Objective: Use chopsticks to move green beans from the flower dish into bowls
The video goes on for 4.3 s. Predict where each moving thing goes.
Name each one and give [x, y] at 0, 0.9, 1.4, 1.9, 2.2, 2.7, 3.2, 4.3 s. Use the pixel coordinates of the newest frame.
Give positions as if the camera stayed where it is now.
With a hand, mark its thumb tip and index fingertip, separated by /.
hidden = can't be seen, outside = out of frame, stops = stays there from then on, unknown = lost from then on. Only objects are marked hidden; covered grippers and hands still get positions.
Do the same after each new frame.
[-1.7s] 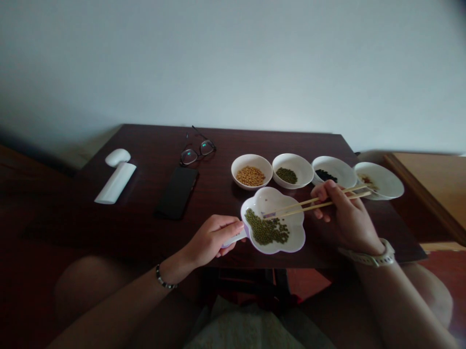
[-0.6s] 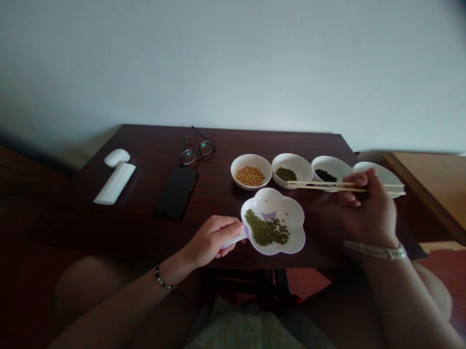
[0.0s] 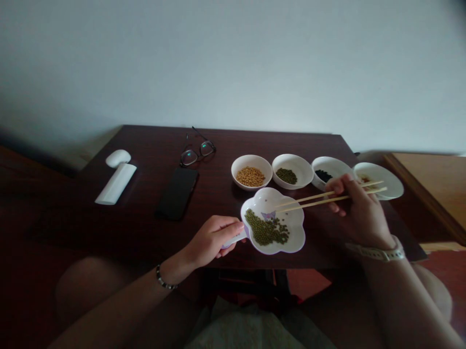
pair of wooden chopsticks: [329, 198] [322, 203] [324, 202] [323, 202] [326, 201] [325, 201] [327, 202] [353, 183]
right hand: [344, 174]/[341, 192] [328, 180]/[325, 201] [334, 177]/[333, 198] [332, 177]/[330, 199] [334, 177]/[333, 197] [335, 176]/[334, 198] [333, 177]/[333, 199] [377, 164]/[368, 184]

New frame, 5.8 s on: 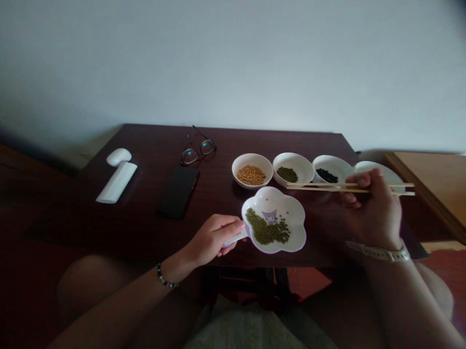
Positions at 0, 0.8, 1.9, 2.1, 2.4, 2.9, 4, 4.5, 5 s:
pair of wooden chopsticks: [349, 188] [327, 204] [326, 203] [326, 203] [332, 198] [363, 181] [322, 205] [327, 202] [324, 207]
right hand: [371, 166]/[369, 184] [334, 178]/[334, 199] [333, 177]/[332, 199] [334, 177]/[333, 199] [345, 173]/[345, 193] [387, 166]/[385, 182] [328, 179]/[327, 202] [334, 177]/[336, 199] [329, 179]/[329, 202]

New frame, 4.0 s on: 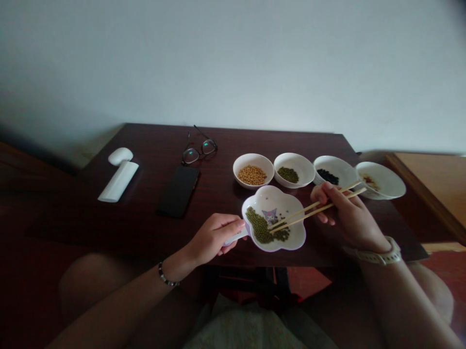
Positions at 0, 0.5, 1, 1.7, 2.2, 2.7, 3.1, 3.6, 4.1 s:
pair of wooden chopsticks: [317, 207] [322, 204] [319, 209] [326, 202] [352, 186] [336, 197] [322, 207] stops
right hand: [323, 182]/[323, 204] [329, 180]/[331, 201] [324, 182]/[324, 204] [336, 178]/[338, 199] [373, 170]/[375, 183] unknown

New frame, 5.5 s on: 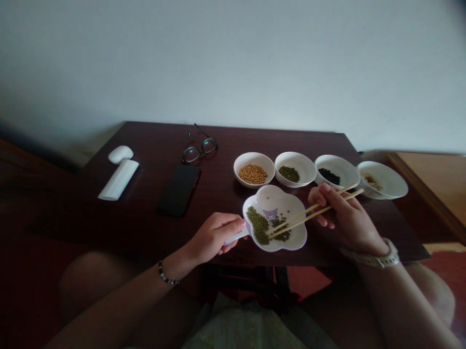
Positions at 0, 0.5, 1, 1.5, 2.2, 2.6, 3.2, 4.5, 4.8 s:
white and purple flower-shaped dish: [275, 219] [276, 219] [274, 219] [267, 225] [269, 223] [274, 219] stops
pair of wooden chopsticks: [315, 210] [314, 211] [315, 209] [350, 185] [349, 186] [325, 204] stops
left hand: [248, 221]/[244, 241] [248, 221]/[244, 241] [247, 222]/[243, 241] [241, 226]/[235, 245] [239, 226]/[236, 246] [246, 221]/[243, 241] stops
right hand: [320, 183]/[322, 207] [318, 185]/[319, 207] [322, 181]/[324, 204] [367, 168]/[372, 182] [370, 168]/[371, 184] [332, 180]/[333, 201] [329, 179]/[329, 202] [338, 177]/[340, 197] unknown

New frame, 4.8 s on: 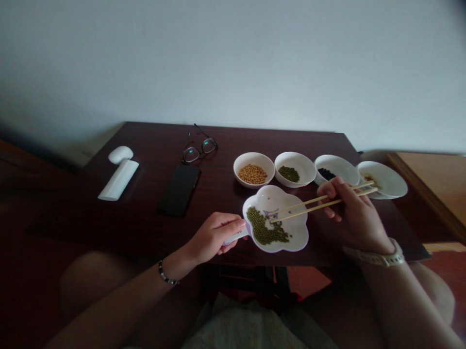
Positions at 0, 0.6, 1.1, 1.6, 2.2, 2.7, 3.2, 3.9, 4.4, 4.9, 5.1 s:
pair of wooden chopsticks: [325, 201] [322, 202] [324, 201] [328, 201] [327, 200] [358, 183] [328, 201] [325, 202] [330, 198] [358, 186] [358, 183]

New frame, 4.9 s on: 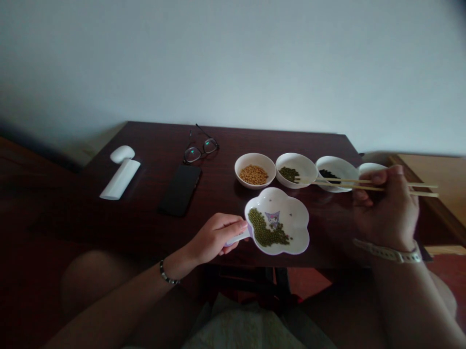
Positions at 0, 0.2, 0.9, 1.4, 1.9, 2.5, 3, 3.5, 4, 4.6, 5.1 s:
pair of wooden chopsticks: [366, 185] [365, 182] [331, 202] [328, 202] [332, 200] [364, 182] [354, 186] [326, 201] [323, 203] [320, 204] [326, 201]
left hand: [250, 224]/[242, 243] [248, 223]/[243, 242] [254, 219]/[249, 239] [255, 220]/[250, 239] [254, 219]/[249, 240] [247, 223]/[242, 243] [250, 222]/[246, 242] [256, 219]/[251, 240] stops
right hand: [391, 163]/[376, 185] [390, 165]/[384, 184] [338, 178]/[337, 199] [336, 178]/[333, 200] [345, 175]/[341, 197] [390, 168]/[389, 182] [376, 168]/[373, 183] [334, 178]/[330, 199] [333, 179]/[328, 199] [330, 180]/[326, 200] [335, 177]/[331, 199]

